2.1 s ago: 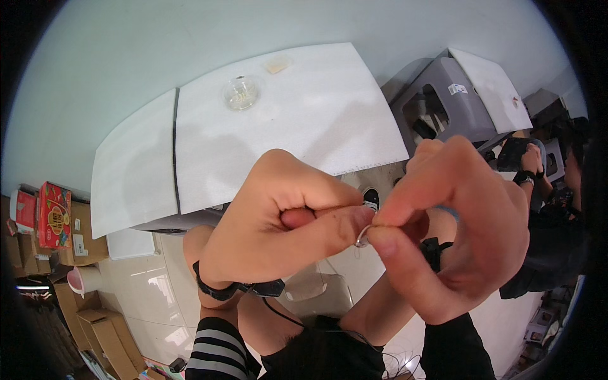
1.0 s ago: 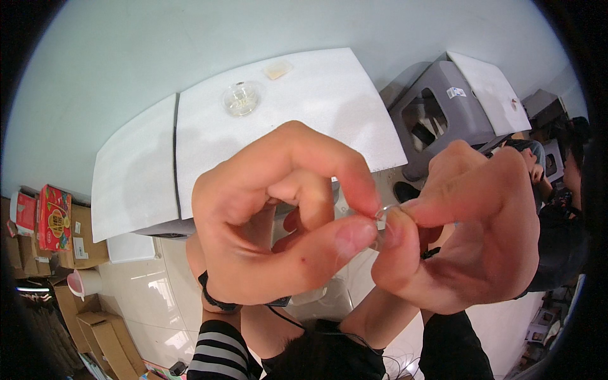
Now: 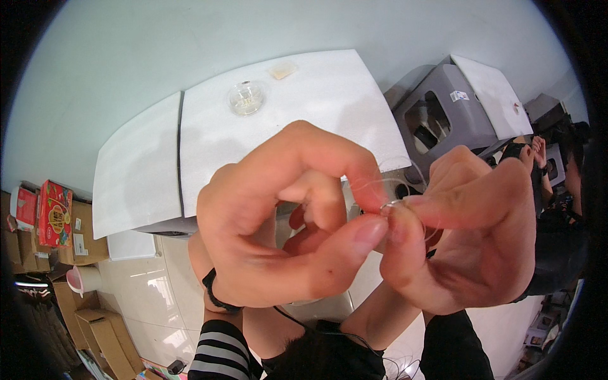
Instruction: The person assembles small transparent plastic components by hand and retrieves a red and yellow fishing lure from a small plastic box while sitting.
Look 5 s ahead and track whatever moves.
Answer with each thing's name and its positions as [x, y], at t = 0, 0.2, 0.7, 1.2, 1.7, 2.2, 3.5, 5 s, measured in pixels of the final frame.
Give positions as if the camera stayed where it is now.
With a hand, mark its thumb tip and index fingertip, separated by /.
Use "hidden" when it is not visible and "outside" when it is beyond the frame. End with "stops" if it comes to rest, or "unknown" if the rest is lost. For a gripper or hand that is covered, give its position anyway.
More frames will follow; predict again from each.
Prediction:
curved metal needle with clear thread: [391, 203] [391, 202] [386, 203] [387, 200] [373, 215] [399, 197] [349, 210] [350, 207]
left hand: [373, 222]/[321, 189] [372, 222]/[320, 189] [374, 223]/[317, 188] [371, 227]/[321, 192] [353, 218]/[320, 195] [378, 216]/[349, 192] [321, 232]/[316, 227] [326, 190]/[331, 180]
right hand: [380, 216]/[417, 216] [387, 203]/[421, 208] [385, 205]/[427, 207] [379, 198]/[427, 201] [379, 230]/[392, 213] [401, 222]/[413, 203] [349, 218]/[352, 212] [350, 212]/[353, 206]

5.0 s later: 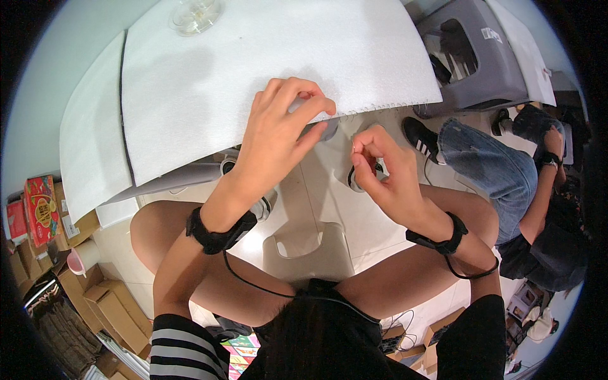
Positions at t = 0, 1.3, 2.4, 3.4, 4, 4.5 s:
curved metal needle with clear thread: [353, 154] [345, 136] [325, 131] [328, 128] stops
left hand: [320, 127]/[326, 114] [333, 133]/[339, 127] [294, 123]/[299, 104] unknown
right hand: [353, 161]/[357, 152] [345, 149]/[349, 144] [328, 132]/[326, 134] [332, 128]/[326, 130] [332, 127]/[328, 129] [332, 126]/[341, 140]

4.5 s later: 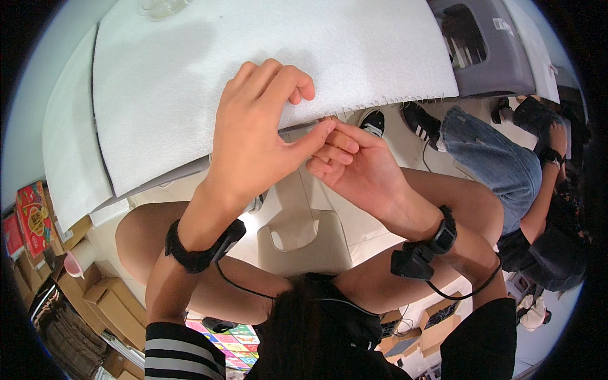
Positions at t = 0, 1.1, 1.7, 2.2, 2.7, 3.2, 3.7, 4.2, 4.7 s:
curved metal needle with clear thread: [330, 117] [331, 118] [329, 120] [330, 118] [325, 117] [321, 119] [321, 120] [312, 111] [318, 110]
left hand: [313, 120]/[304, 99] [310, 120]/[301, 102] [307, 121]/[299, 106] [312, 120]/[299, 107] [309, 121]/[296, 108] [292, 125]/[303, 104] [292, 116]/[298, 97] [294, 114]/[296, 96] [304, 114]/[304, 95]
right hand: [335, 116]/[346, 133] [329, 118]/[348, 140] [326, 121]/[342, 139] [328, 121]/[338, 136] [322, 121]/[332, 135] [326, 121]/[326, 132] [321, 128]/[312, 133] [325, 174]/[331, 161] [336, 121]/[336, 91]

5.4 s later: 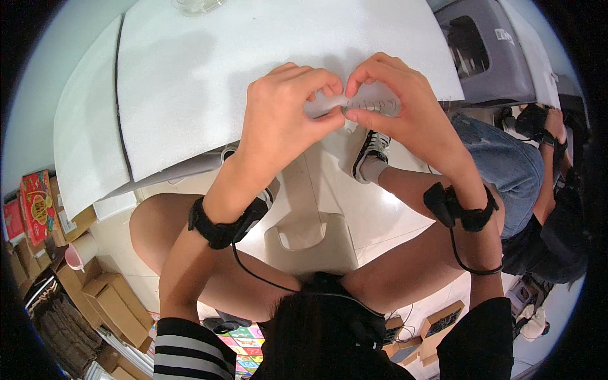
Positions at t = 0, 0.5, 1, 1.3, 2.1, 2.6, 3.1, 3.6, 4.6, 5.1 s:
left hand: [334, 109]/[333, 92] [333, 109]/[333, 90] [331, 110]/[332, 92] [330, 110]/[335, 91] [325, 112]/[333, 90] stops
right hand: [354, 116]/[358, 93] [354, 116]/[356, 95] [355, 119]/[353, 96] [357, 118]/[361, 97] [365, 117]/[367, 97] [358, 123]/[354, 98] [356, 126]/[353, 101] [351, 126]/[345, 96] [350, 118]/[347, 94] [349, 119]/[349, 99]

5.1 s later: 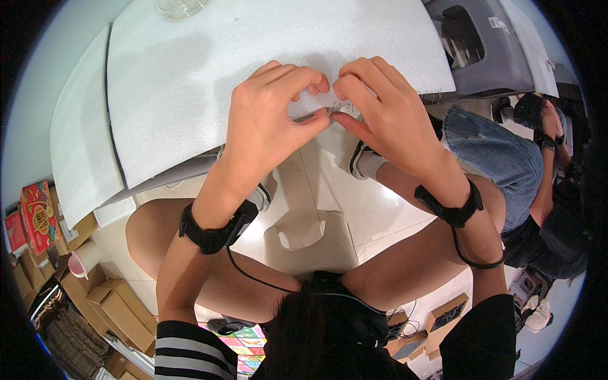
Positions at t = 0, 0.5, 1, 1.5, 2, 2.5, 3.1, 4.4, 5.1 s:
curved metal needle with clear thread: [338, 105] [340, 108] [341, 106] [339, 109] [338, 107] [341, 91] [329, 88] [279, 78] [290, 86]
left hand: [315, 109]/[320, 88] [318, 108]/[319, 89] [319, 109]/[321, 89] [322, 114]/[326, 92] [321, 114]/[323, 95] [327, 94]/[332, 83] [320, 89]/[316, 88] [261, 71]/[254, 64] [268, 80]/[267, 71]
right hand: [344, 116]/[343, 95] [353, 120]/[364, 110] [349, 115]/[362, 113] [341, 118]/[355, 119] [344, 113]/[359, 113] [341, 106]/[349, 97] [337, 94]/[339, 83] [292, 81]/[284, 72] [305, 88]/[300, 80]

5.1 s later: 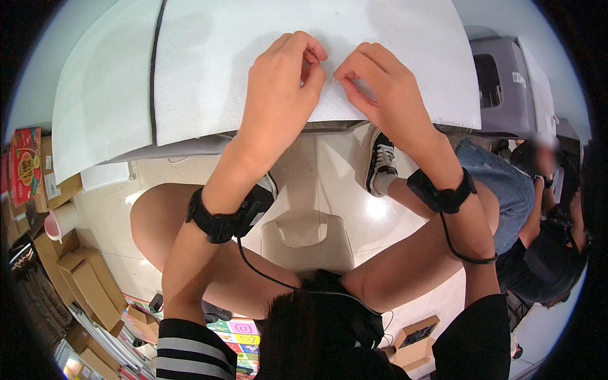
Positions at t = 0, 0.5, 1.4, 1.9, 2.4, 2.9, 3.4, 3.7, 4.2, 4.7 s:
curved metal needle with clear thread: [336, 79] [340, 74] [345, 71] [348, 78] [350, 78] [351, 79] [355, 78] [381, 74] [397, 81] [376, 75]
left hand: [315, 67]/[316, 59] [337, 77]/[331, 70] [325, 70]/[326, 63] [319, 74]/[325, 63] [322, 75]/[325, 63] [323, 77]/[324, 66] [318, 77]/[320, 67] [317, 80]/[318, 69] [321, 73]/[320, 61] [340, 68]/[349, 45]
right hand: [347, 85]/[349, 76] [349, 81]/[350, 70] [353, 75]/[359, 72] [359, 80]/[361, 76] [371, 87]/[365, 76] [366, 82]/[365, 75] [369, 86]/[366, 77] [395, 82]/[387, 68] [412, 89]/[407, 76] [390, 82]/[387, 72]

